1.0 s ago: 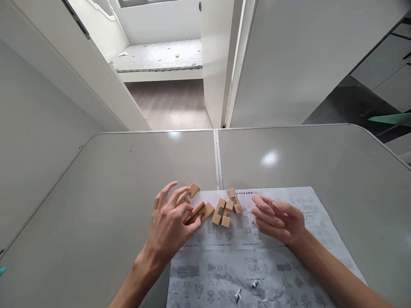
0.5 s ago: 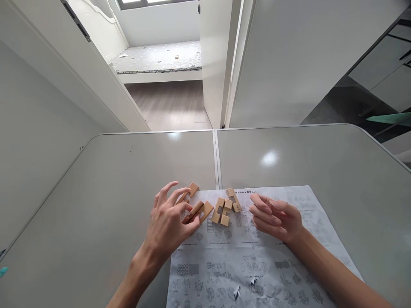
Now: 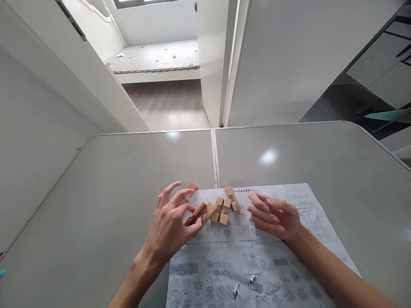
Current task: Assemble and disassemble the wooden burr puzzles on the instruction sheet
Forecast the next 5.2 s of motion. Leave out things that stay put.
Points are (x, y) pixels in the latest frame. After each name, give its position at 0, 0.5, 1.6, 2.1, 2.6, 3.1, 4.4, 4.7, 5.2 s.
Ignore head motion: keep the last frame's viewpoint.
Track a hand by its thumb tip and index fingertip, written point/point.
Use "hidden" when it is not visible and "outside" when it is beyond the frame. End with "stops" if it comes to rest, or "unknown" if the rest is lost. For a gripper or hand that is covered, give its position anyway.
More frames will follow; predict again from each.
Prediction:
flat brown wooden piece with cross notch: (196, 214) (199, 218) (211, 218) (208, 205) (223, 216) (223, 214) (218, 213) stops
flat brown slotted wooden piece marked 2: (208, 213) (212, 218) (223, 233) (240, 205) (231, 197) (229, 198) (223, 202) (223, 203) (225, 201)
left hand: (196, 213)/(194, 217) (200, 217)/(200, 221) (210, 221)/(211, 227) (207, 212)/(212, 214) (220, 227)/(228, 221) (220, 223)/(225, 224) (216, 218)/(221, 220) (216, 218)/(220, 221) (221, 222)/(224, 221)
right hand: (267, 202)/(271, 212) (238, 218)/(247, 222) (233, 220)/(231, 221) (250, 197)/(243, 196) (239, 205)/(245, 208) (238, 206)/(245, 210) (235, 212)/(243, 216) (234, 212)/(241, 218) (237, 210)/(245, 217)

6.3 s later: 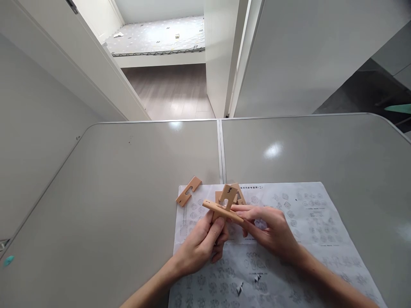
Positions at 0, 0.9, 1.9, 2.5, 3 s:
flat brown wooden piece with cross notch: (226, 201) (226, 203) (224, 204) (236, 223) (233, 219)
flat brown slotted wooden piece marked 2: (223, 212) (223, 215) (221, 217) (225, 233) (224, 231)
left hand: (224, 218)/(228, 226) (221, 215)/(225, 231) (218, 220)/(222, 236) (221, 245)/(232, 259) (220, 237)/(227, 256)
right hand: (239, 220)/(239, 227) (238, 223)/(240, 230) (239, 221)/(234, 218) (196, 199)/(186, 195) (195, 193)/(194, 189)

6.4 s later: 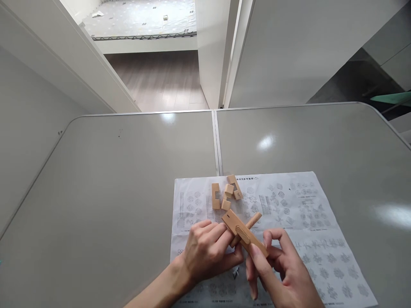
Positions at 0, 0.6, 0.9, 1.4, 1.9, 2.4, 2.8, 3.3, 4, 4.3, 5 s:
flat brown wooden piece with cross notch: (248, 228) (248, 227) (248, 226) (247, 227) (246, 228) (270, 210) (310, 186) (308, 182) (304, 181) stops
flat brown slotted wooden piece marked 2: (244, 234) (245, 233) (244, 232) (246, 229) (247, 227) (271, 207) (311, 179) (309, 176) (303, 175) stops
flat brown notched wooden piece marked 1: (244, 233) (245, 231) (245, 231) (246, 229) (248, 228) (268, 210) (310, 188) (310, 184) stops
left hand: (233, 236)/(228, 250) (232, 237)/(228, 254) (232, 237)/(228, 253) (232, 238)/(228, 254) (234, 239)/(226, 255) (239, 239)/(228, 254) (237, 239)/(226, 254) (236, 238)/(225, 254) (236, 239)/(224, 255) (235, 239)/(225, 257) (215, 213)/(217, 195)
right hand: (249, 240)/(266, 253) (251, 237)/(264, 248) (252, 236)/(264, 247) (254, 235)/(266, 247) (257, 235)/(268, 246) (283, 218)/(291, 222) (316, 191)/(334, 194) (314, 185)/(328, 186) (312, 185)/(333, 185) (303, 201)/(307, 202) (239, 199)/(227, 176)

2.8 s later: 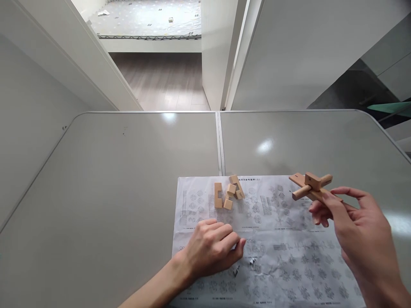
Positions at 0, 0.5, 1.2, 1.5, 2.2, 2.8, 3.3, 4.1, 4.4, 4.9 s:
flat brown slotted wooden piece marked 2: (312, 181) (310, 177) (304, 176) stops
pale notched wooden block marked 1: (218, 195) (218, 195) (218, 195) (218, 195) (218, 195) (217, 201) (209, 195) (220, 204) (219, 203) (223, 214)
pale notched wooden block marked 3: (237, 187) (237, 187) (237, 187) (237, 187) (237, 187) (239, 192) (238, 195) (225, 204) (223, 202) (219, 203)
left hand: (240, 236)/(228, 251) (239, 236)/(227, 251) (238, 236)/(226, 252) (237, 237)/(227, 253) (218, 211)/(220, 193) (217, 213)/(219, 187) (219, 213)/(207, 181) (222, 213)/(223, 197) (224, 213)/(222, 193) (228, 236)/(222, 190)
right hand: (317, 191)/(333, 195) (315, 186)/(328, 188) (313, 186)/(333, 187) (305, 200)/(308, 202) (242, 198)/(230, 175) (243, 201)/(232, 180) (235, 209)/(237, 180) (214, 214)/(228, 195) (209, 213)/(225, 194) (227, 197)/(221, 201)

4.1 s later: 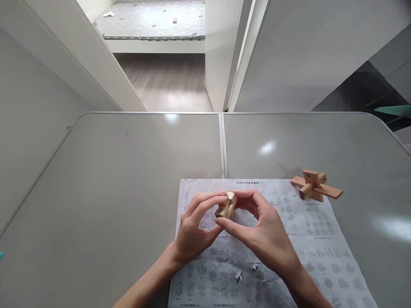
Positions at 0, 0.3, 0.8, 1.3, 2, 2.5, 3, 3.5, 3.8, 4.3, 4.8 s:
pale notched wooden block marked 1: (223, 207) (222, 206) (227, 217) (227, 218) (224, 234) (222, 226) (230, 225) (220, 212) (212, 202) (213, 203) (216, 207)
pale notched wooden block marked 2: (233, 202) (233, 202) (233, 202) (233, 202) (233, 202) (233, 202) (233, 202) (233, 202) (233, 202) (236, 210) (237, 218)
pale notched wooden block marked 3: (228, 207) (226, 205) (222, 206) (227, 211) (224, 219) (222, 212) (225, 215) (219, 204) (210, 196) (212, 197) (215, 200)
left hand: (226, 216)/(227, 201) (227, 217)/(226, 197) (231, 242)/(226, 194) (223, 215)/(227, 202) (220, 216)/(226, 216) (216, 206)/(225, 204) (245, 252)/(234, 207) (236, 231)/(222, 197) (225, 214)/(211, 187) (227, 217)/(213, 189) (232, 222)/(216, 192)
right hand: (218, 218)/(231, 198) (212, 217)/(229, 198) (231, 201)/(224, 205) (227, 211)/(228, 219) (227, 215)/(230, 231) (229, 207)/(225, 216) (235, 205)/(233, 207) (245, 198)/(238, 199) (233, 214)/(234, 190) (230, 218)/(238, 195) (245, 200)/(238, 213)

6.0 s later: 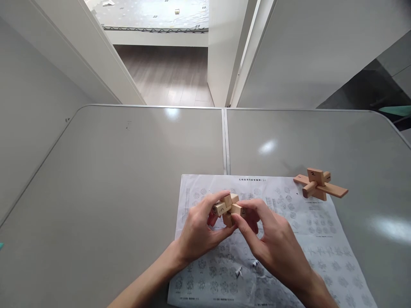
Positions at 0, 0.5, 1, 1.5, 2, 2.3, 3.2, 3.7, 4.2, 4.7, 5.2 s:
pale notched wooden block marked 1: (228, 211) (229, 212) (231, 226) (234, 226) (280, 191) (287, 185) (278, 172) stops
pale notched wooden block marked 2: (235, 210) (234, 210) (232, 220) (237, 228) (283, 189) (288, 184) (277, 174) stops
pale notched wooden block marked 3: (225, 205) (225, 204) (233, 217) (230, 222) (280, 189) (286, 182) (280, 173) stops
left hand: (237, 221)/(231, 196) (242, 231)/(232, 195) (244, 268)/(240, 207) (245, 247)/(242, 205) (222, 205)/(222, 193) (222, 204)/(225, 200) (220, 202)/(224, 204) (188, 178)/(181, 191) (189, 188)/(169, 196) (190, 188)/(172, 196) (191, 185)/(174, 196)
right hand: (237, 216)/(236, 212) (242, 214)/(239, 205) (237, 225)/(245, 236) (239, 217)/(250, 243) (286, 195)/(279, 209) (288, 187)/(286, 199) (231, 208)/(236, 220) (233, 204)/(244, 218) (231, 207)/(257, 218) stops

